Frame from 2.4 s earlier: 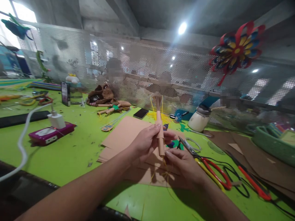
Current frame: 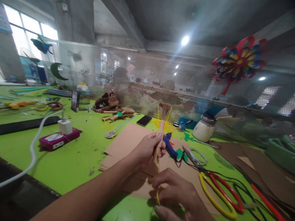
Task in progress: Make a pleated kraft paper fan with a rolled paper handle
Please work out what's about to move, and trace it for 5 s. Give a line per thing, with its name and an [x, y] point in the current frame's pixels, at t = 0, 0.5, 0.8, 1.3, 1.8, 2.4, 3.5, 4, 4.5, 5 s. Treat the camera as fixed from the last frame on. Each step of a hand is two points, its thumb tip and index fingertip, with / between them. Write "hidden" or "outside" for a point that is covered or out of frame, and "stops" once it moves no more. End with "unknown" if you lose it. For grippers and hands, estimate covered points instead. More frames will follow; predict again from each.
pleated kraft paper fan with rolled handle and yellow string: [161, 130] [185, 143] [186, 142] [190, 145] [179, 136] [174, 134] [177, 140] [184, 144] [189, 148] [178, 134]
left hand: [164, 135]/[166, 137] [180, 154]/[179, 158] [181, 155]/[180, 159] [184, 159]/[182, 165] [176, 147]/[175, 152] [176, 146]/[174, 152] [172, 152]/[169, 153] [179, 157]/[180, 152] [182, 159]/[183, 166] [177, 148]/[176, 153]
right hand: [161, 200]/[161, 208] [221, 137]/[218, 142] [215, 141]/[216, 142] [217, 127]/[210, 131] [206, 134]/[204, 137] [177, 148]/[177, 153] [187, 143]/[185, 146] [188, 143]/[183, 143] [221, 133]/[214, 137] [201, 140]/[203, 140]

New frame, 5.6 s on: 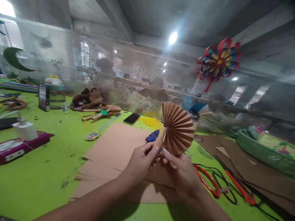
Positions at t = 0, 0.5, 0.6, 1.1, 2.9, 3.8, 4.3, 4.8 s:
pleated kraft paper fan with rolled handle and yellow string: [162, 134] [162, 135] [163, 134] [154, 130] [141, 131] [146, 131] [144, 130] [148, 130]
blue hot glue gun: [153, 137] [153, 137] [153, 137] [153, 137] [153, 137] [157, 136] [188, 137] [179, 154]
left hand: [163, 148]/[166, 155] [162, 148]/[165, 155] [163, 148]/[165, 153] [156, 143]/[157, 143] [142, 131]/[146, 132] [149, 135]/[150, 137] [147, 133]/[147, 138] [150, 135]/[151, 139]
right hand: [163, 151]/[163, 153] [161, 151]/[162, 153] [162, 151]/[162, 151] [175, 143]/[174, 142] outside [153, 143]/[156, 141] [184, 145]/[176, 141] [179, 164]/[171, 167]

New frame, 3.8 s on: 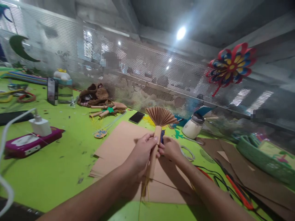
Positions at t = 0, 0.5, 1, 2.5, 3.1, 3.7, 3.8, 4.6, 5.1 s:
blue hot glue gun: [163, 138] [199, 144] [190, 158] [190, 158] [192, 157] [191, 156] stops
right hand: [159, 144]/[161, 142] [194, 152]/[185, 146] [190, 170]/[180, 171] [187, 166]/[181, 176] [188, 168]/[180, 172] [187, 165]/[182, 173] stops

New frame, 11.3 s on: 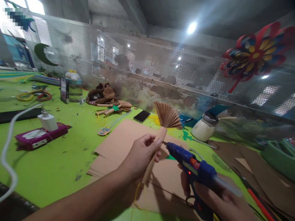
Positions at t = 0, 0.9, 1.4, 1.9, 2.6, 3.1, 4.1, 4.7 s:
pleated kraft paper fan with rolled handle and yellow string: [162, 133] [163, 134] [162, 134] [162, 133] [161, 144] [171, 166] [167, 171] [167, 169]
blue hot glue gun: hidden [195, 167] [192, 169] [191, 170] [204, 164] [225, 161] [219, 165] [221, 152]
left hand: [165, 139]/[163, 144] [165, 140]/[163, 145] [164, 139]/[162, 144] [165, 139]/[162, 144] [163, 148]/[158, 152] [165, 170]/[165, 170] [165, 169]/[161, 173] [160, 169]/[158, 174]

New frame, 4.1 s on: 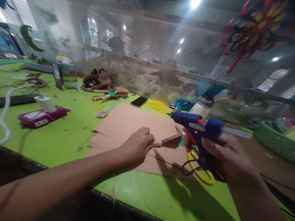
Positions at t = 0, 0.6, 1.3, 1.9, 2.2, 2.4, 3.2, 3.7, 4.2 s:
blue hot glue gun: [199, 130] [204, 121] [197, 124] [185, 128] [179, 126] [172, 125] [175, 126] stops
left hand: [157, 143]/[153, 147] [152, 144]/[151, 148] [154, 142]/[152, 145] [152, 142]/[152, 145] [150, 142]/[152, 145] [149, 142]/[152, 145] [151, 143]/[149, 149] [152, 144]/[150, 149] [154, 141]/[154, 142]
right hand: [202, 140]/[188, 143] [203, 127]/[195, 125] [191, 125]/[190, 122] [186, 127]/[187, 123] [180, 127]/[180, 122] [176, 126]/[176, 121] [170, 137]/[166, 137] [182, 129]/[179, 128] [192, 124]/[189, 123]

